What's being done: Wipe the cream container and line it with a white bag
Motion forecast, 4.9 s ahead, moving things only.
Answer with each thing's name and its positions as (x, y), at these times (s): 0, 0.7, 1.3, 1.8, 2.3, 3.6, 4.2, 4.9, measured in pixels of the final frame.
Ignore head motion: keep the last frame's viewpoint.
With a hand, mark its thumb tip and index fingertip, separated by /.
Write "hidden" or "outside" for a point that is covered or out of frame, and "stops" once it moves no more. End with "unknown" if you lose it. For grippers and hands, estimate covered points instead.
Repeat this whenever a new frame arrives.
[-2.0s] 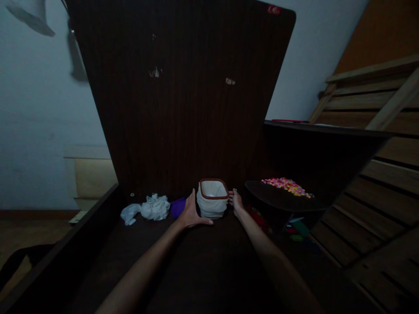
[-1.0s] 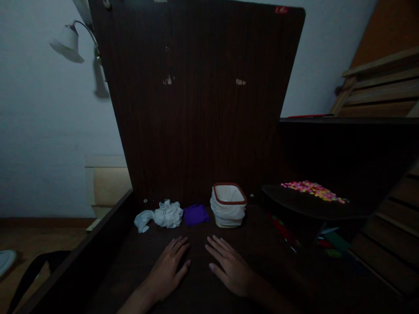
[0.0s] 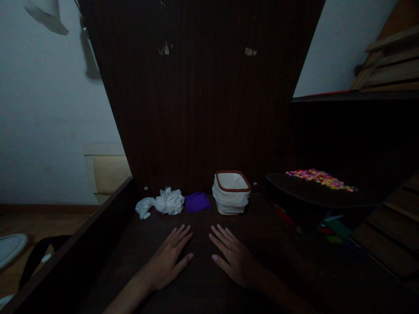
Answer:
cream plastic container: (231, 199) (231, 199) (231, 199) (231, 199) (231, 199) (190, 245) (189, 245) (196, 246)
brown rim ring: (233, 181) (233, 181) (233, 181) (233, 181) (233, 181) (193, 229) (192, 230) (211, 183)
white bag with paper scraps: (231, 195) (231, 195) (231, 195) (231, 195) (231, 195) (190, 240) (189, 240) (198, 240)
right hand: (213, 258)/(207, 236) (214, 257)/(208, 236) (214, 258)/(207, 236) (216, 250)/(210, 237) (234, 198)/(231, 189) (200, 250)/(189, 255) (195, 254)/(187, 257) (220, 200)/(214, 199)

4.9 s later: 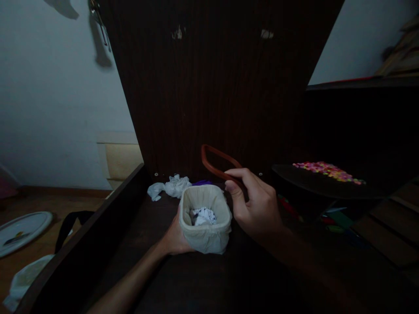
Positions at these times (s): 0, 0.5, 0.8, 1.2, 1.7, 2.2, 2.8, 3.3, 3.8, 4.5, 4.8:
brown rim ring: (223, 164) (256, 198) (255, 215) (251, 222) stops
white bag with paper scraps: (205, 219) (205, 219) (205, 219) (205, 220) (205, 221) (203, 223) (199, 221) (204, 217) (202, 211) (201, 184) (199, 196)
left hand: (207, 248)/(196, 198) (207, 250)/(202, 207) (207, 251)/(202, 206) (205, 255)/(198, 202) (190, 263)/(187, 197) (181, 232)/(182, 208) (178, 220)/(174, 234) (180, 233)/(179, 195) (180, 226)/(181, 184) (167, 141)/(180, 148) (179, 170)/(172, 170)
right hand: (230, 180)/(225, 180) (258, 213)/(253, 213) (258, 230)/(254, 233) (258, 239)/(250, 239) (258, 240)/(249, 235) (234, 248)/(227, 245) (227, 257)/(222, 239) (229, 250)/(244, 217) (237, 214)/(240, 190) (233, 150)/(224, 156) (224, 165)/(222, 166)

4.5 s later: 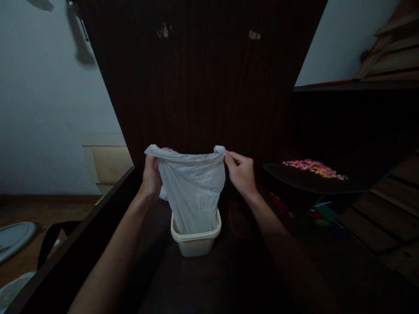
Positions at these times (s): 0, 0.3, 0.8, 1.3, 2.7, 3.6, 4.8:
white bag with paper scraps: (193, 188) (193, 198) (194, 205) (198, 191) (213, 188) (207, 191) (207, 183)
left hand: (156, 145)/(171, 151) (171, 173)/(164, 174) (181, 180)/(176, 202) (184, 159)/(187, 151) (209, 203)/(201, 209) (207, 186)/(211, 163) (205, 186)/(203, 152)
right hand: (224, 152)/(216, 158) (217, 166)/(215, 167) (206, 178)/(217, 205) (203, 173)/(198, 172) unknown

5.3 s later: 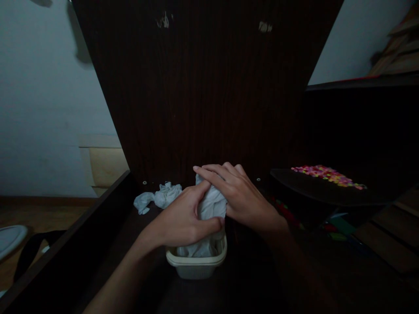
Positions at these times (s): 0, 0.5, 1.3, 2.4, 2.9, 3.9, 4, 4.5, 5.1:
white bag with paper scraps: (210, 209) (211, 204) (206, 210) (232, 254) (228, 259) (217, 257) (216, 258) (199, 242) (197, 226)
left hand: (225, 217)/(227, 187) (208, 204)/(213, 186) (220, 215)/(219, 205) (229, 217)/(219, 236) (249, 261)/(242, 240) (256, 286)/(252, 269) (251, 288)/(246, 268) (173, 265)/(199, 249) (176, 193)/(195, 188)
right hand: (224, 193)/(194, 169) (231, 188)/(224, 192) (229, 196)/(208, 183) (208, 200)/(202, 189) (205, 208)/(204, 194) (211, 211)/(213, 192) (212, 212)/(214, 193) (202, 230)/(205, 198) (211, 224)/(201, 201)

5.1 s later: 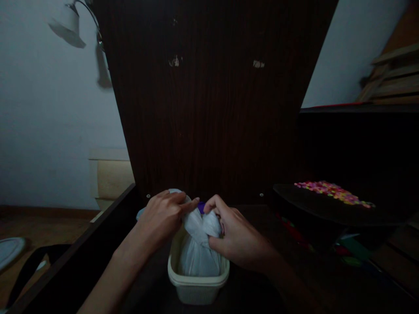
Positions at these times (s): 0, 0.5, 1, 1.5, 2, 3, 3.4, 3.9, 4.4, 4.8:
left hand: (180, 207)/(199, 203) (201, 214)/(209, 193) (210, 209)/(202, 199) (212, 224)/(218, 217) (204, 215)/(210, 213) (199, 217)/(202, 206) (201, 218)/(208, 208) (206, 219)/(206, 206) (206, 225)/(209, 210) (198, 223)/(208, 212)
right hand: (214, 241)/(204, 216) (217, 227)/(207, 209) (220, 217)/(215, 208) (218, 217)/(209, 207) (217, 224)/(209, 210) (213, 214)/(206, 201) (215, 220)/(208, 205) (216, 217)/(210, 206) (210, 214)/(206, 209) (211, 222)/(207, 209)

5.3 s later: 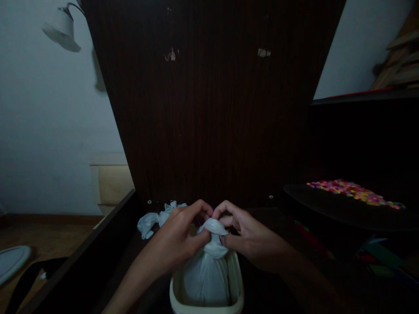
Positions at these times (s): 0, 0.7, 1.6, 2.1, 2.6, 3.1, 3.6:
left hand: (208, 231)/(216, 223) (206, 251)/(215, 225) (220, 258)/(221, 223) (211, 240)/(210, 212) (219, 244)/(216, 215) (217, 248)/(219, 217) (213, 224)/(214, 207)
right hand: (218, 244)/(215, 224) (223, 242)/(215, 224) (222, 226)/(219, 223) (223, 227)/(220, 221) (220, 229)/(220, 222) (218, 226)/(223, 225) (211, 233)/(208, 220)

